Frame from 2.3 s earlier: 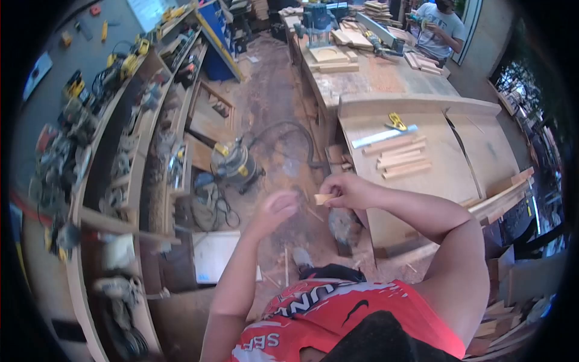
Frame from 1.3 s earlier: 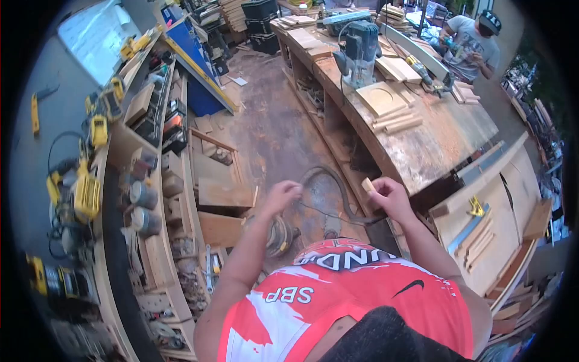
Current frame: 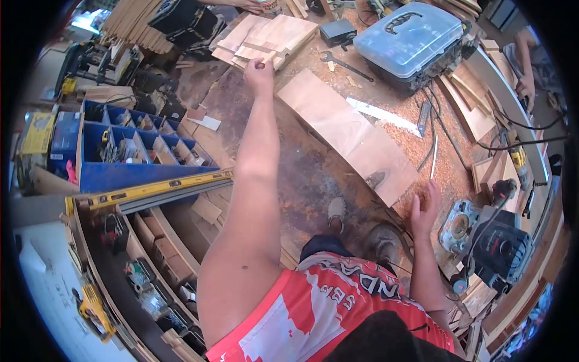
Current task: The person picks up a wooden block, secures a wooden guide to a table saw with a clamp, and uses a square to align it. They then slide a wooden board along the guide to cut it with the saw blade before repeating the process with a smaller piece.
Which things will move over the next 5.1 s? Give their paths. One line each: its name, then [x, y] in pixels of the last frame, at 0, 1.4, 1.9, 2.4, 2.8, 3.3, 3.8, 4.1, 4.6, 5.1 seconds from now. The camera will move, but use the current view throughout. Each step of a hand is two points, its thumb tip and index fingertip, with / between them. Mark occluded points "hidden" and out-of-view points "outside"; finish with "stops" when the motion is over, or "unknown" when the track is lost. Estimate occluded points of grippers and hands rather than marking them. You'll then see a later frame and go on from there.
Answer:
small wooden block: [269, 58] [279, 51] [283, 49] [305, 66] [380, 198] [450, 329] outside [465, 340] hidden hidden
left hand: [269, 58]/[262, 58] [280, 54]/[272, 52] [280, 51]/[272, 52] [301, 64]/[301, 57] [382, 196]/[392, 195] [447, 332]/[459, 324] outside [463, 343]/[466, 339] [467, 330]/[471, 324] unknown

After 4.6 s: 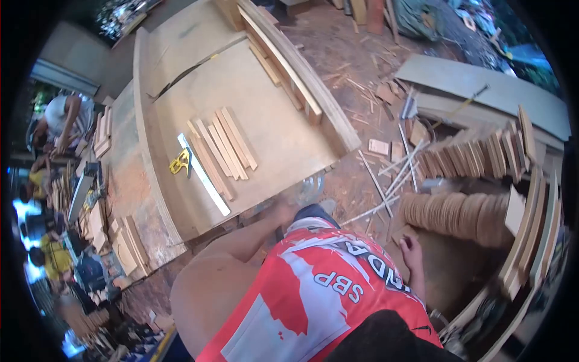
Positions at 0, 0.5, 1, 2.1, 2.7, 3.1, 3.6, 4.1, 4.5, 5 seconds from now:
thick reddish wooden board: [229, 12] [229, 12] [229, 12] [229, 12] [229, 12] [229, 12] [229, 12] [229, 12] [229, 12] [216, 4]
pair of thin wooden strips: [274, 74] [274, 74] [274, 74] [274, 74] [274, 74] [264, 72] [264, 74] [262, 89] [173, 55] [181, 56]
left hand: [296, 201]/[291, 190] [367, 108]/[358, 92] outside outside [258, 69]/[254, 79] [266, 62]/[260, 67] [260, 52]/[257, 58] [256, 50]/[257, 57] [188, 8]/[185, 15] outside
right hand: [399, 239]/[404, 233] [420, 113]/[418, 108] [375, 48]/[370, 48] outside outside outside outside outside outside outside

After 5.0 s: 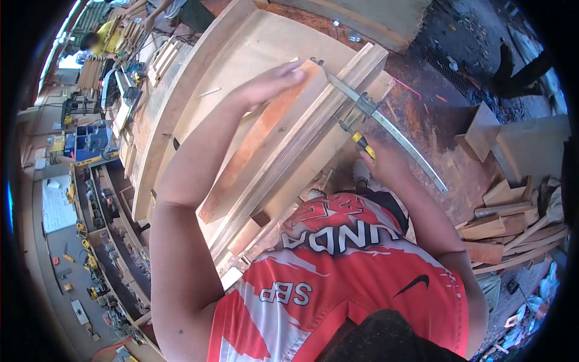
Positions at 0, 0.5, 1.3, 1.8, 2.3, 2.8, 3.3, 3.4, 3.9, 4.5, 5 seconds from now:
thick reddish wooden board: [262, 140] [265, 135] [268, 134] [271, 128] [269, 127] [263, 135] [200, 170] [176, 192] [164, 259] [184, 244] [201, 248]
bar clamp with yellow handle: [365, 107] [363, 110] [360, 107] [362, 103] [370, 95] [390, 63] [278, 45] [257, 68] [252, 115] [248, 109] [248, 109]
pair of thin wooden strips: [246, 89] [272, 78] stops
left hand: [300, 71]/[299, 65] [313, 90]/[315, 79] [313, 87]/[311, 68] [313, 88]/[306, 69] [312, 89]/[312, 72] [287, 99]/[269, 56] [185, 204]/[159, 173] [163, 229]/[137, 203] [123, 271]/[109, 267] [157, 270]/[155, 267] [186, 267]/[173, 261]
right hand: [362, 148]/[363, 133] [368, 153]/[370, 130] [362, 143]/[362, 126] [371, 130]/[359, 134] [370, 133]/[365, 121] [408, 82]/[397, 68] [297, 46]/[290, 37] [276, 66]/[271, 58] [246, 108]/[240, 102] [181, 254]/[171, 243] [206, 244]/[193, 234]

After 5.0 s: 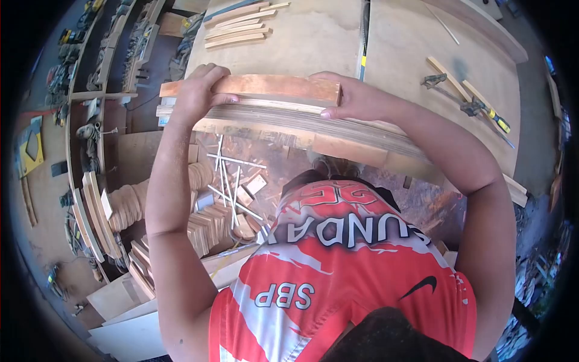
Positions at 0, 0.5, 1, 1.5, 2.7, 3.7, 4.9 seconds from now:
thick reddish wooden board: [256, 89] [276, 77] [248, 70] [248, 71] [248, 71] [260, 86] [253, 76]
left hand: [237, 97]/[227, 71] [195, 103]/[186, 72] [184, 141]/[178, 134] [240, 159]/[239, 153] [151, 100]/[142, 91] [242, 87]/[238, 63] [242, 76]/[225, 55]
right hand: [323, 115]/[310, 80] [329, 105]/[333, 64] [332, 62]/[358, 46] [394, 201]/[398, 204] [385, 172]/[387, 181] [411, 116]/[420, 106] [417, 144]/[424, 108]

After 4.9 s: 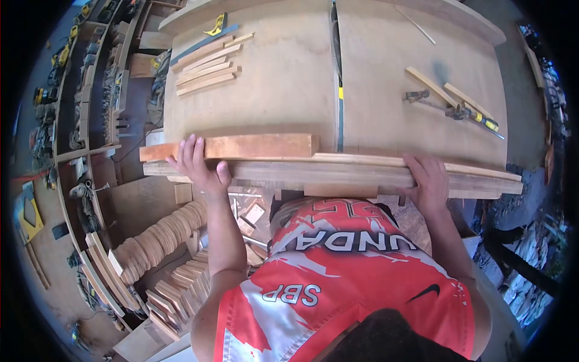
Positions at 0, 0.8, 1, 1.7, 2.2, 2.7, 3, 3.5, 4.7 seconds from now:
thick reddish wooden board: [233, 147] [239, 77] [232, 77] [208, 87] [212, 87] [242, 69] [243, 68] [245, 78] [248, 78]
yellow combination square: [217, 29] [217, 29] [217, 29] [217, 4] outside [407, 21] [375, 68] [362, 71] [354, 73]
plywood crosscut sled: [337, 95] [338, 51] [323, 41] [234, 21] [234, 21] [324, 22] [327, 30] stops
left hand: [224, 159]/[201, 135] [230, 84]/[212, 68] [228, 84]/[210, 68] [225, 86]/[217, 70] [225, 85]/[219, 70] [221, 73]/[214, 58] [221, 72]/[213, 58] [221, 72]/[211, 60] [233, 73]/[208, 58]
right hand: [403, 186]/[408, 154] [407, 126]/[415, 102] [395, 75]/[400, 76] outside outside [411, 10]/outside [380, 63]/[376, 50] [395, 75]/[391, 57] [393, 82]/[389, 78]

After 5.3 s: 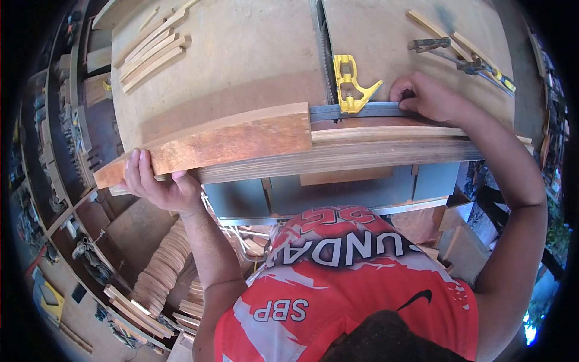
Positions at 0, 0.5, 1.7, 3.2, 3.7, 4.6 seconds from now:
left hand: [180, 166]/[143, 148] [177, 163]/[140, 147] [164, 175]/[138, 147] stops
right hand: [405, 106]/[399, 102] [401, 108]/[389, 105] stops

